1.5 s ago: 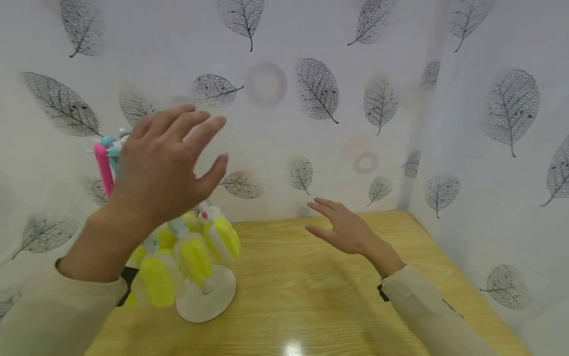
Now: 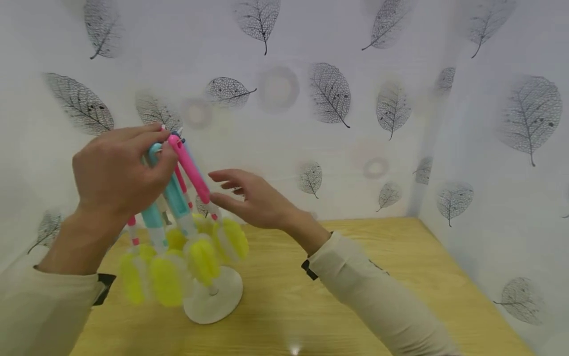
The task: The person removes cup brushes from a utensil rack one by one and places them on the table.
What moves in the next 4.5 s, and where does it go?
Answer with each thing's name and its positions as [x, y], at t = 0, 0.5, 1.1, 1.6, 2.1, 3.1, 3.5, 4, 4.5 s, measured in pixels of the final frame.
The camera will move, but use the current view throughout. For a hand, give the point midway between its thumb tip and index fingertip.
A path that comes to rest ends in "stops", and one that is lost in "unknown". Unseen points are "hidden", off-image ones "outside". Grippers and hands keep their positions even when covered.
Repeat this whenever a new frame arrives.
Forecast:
pink-handled yellow sponge brush: [208, 203] [204, 198] [214, 196] [254, 196] [278, 237] [283, 277] [284, 280] [280, 286] [277, 287]
white rotating utensil rack: [180, 227] [175, 226] [180, 225] [186, 221] [186, 222] [191, 220] [194, 218] [195, 213] [193, 213]
right hand: [209, 187] [195, 191] [205, 189] [244, 181] [270, 212] [277, 255] [278, 260] [274, 268] [272, 271]

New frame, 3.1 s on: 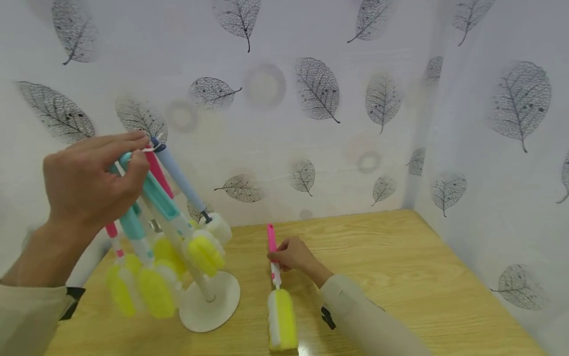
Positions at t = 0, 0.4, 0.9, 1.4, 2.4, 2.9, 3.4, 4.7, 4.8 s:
pink-handled yellow sponge brush: [276, 281] [278, 283] [274, 290] [271, 292] stops
left hand: [140, 143] [139, 144] [137, 145] [133, 147] [125, 147] [136, 151] [135, 145] stops
right hand: [272, 257] [273, 262] [269, 270] [267, 274] [268, 275] [271, 267] [265, 236] [192, 205] [193, 205]

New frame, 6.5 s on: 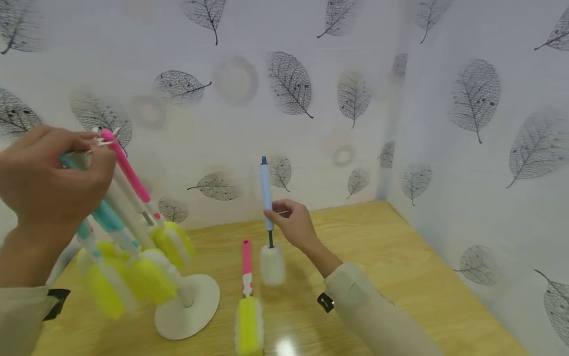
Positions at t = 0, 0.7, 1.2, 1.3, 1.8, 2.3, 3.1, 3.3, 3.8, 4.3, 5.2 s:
blue-handled white sponge brush: [269, 220] [275, 278] [270, 284] [271, 283] [272, 280] [279, 287] stops
left hand: [85, 144] [85, 132] [85, 134] [87, 133] [85, 137] [88, 138] [94, 147] [92, 144] [97, 149] [109, 145] [105, 142]
right hand: [266, 210] [273, 261] [269, 270] [269, 270] [270, 270] [277, 261] [267, 242] [266, 242] [248, 233] [182, 213] [158, 215]

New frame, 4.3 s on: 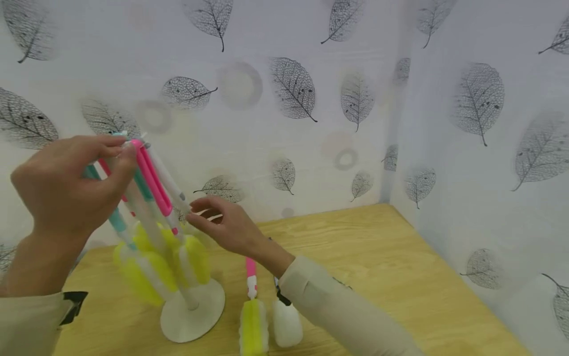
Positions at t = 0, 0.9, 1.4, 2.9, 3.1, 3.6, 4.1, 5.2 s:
yellow sponge brush with slotted pink handle: [170, 216] [169, 216] [192, 202] [310, 258] [308, 270] [306, 277] [309, 279] [296, 248]
left hand: [120, 149] [117, 146] [117, 146] [108, 142] stops
right hand: [188, 215] [165, 217] [187, 205] [303, 245] [301, 258] [301, 267] [300, 269] [299, 250]

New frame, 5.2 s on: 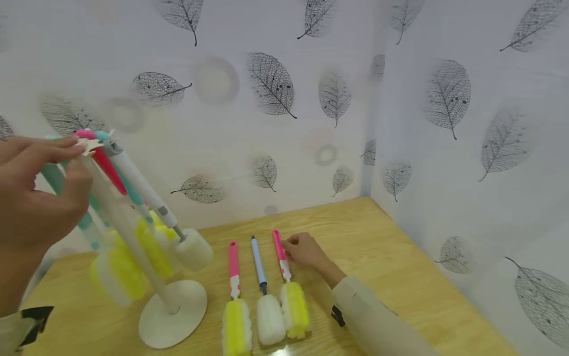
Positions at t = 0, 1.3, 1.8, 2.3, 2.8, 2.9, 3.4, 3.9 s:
white-handled white sponge brush: [161, 209] [161, 209] [154, 201] [158, 196] [183, 189] [194, 188] [257, 177] [299, 213]
left hand: [70, 147] [80, 135] unknown
right hand: [281, 247] [168, 208] [159, 216] [163, 212] [186, 204] [195, 201] [256, 188] [296, 214]

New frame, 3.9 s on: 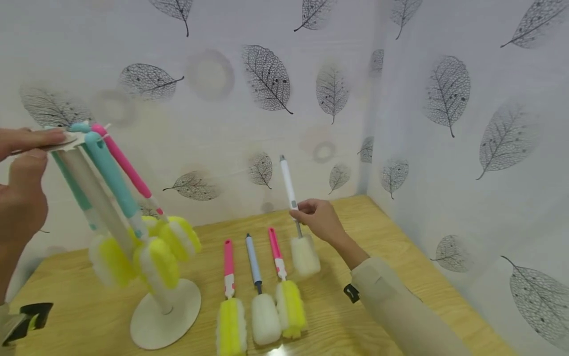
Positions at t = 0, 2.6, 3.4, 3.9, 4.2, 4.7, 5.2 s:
white-handled white sponge brush: [296, 214] [296, 268] stops
teal-handled yellow sponge brush: [134, 216] [134, 216] [134, 216] [130, 216] [125, 217] [137, 215] [233, 191]
left hand: [41, 140] [65, 135] [60, 138] [66, 138] [61, 137] [48, 139] [53, 136]
right hand: [292, 213] [265, 220] [146, 217] [129, 213] [127, 215] [141, 210] [233, 180]

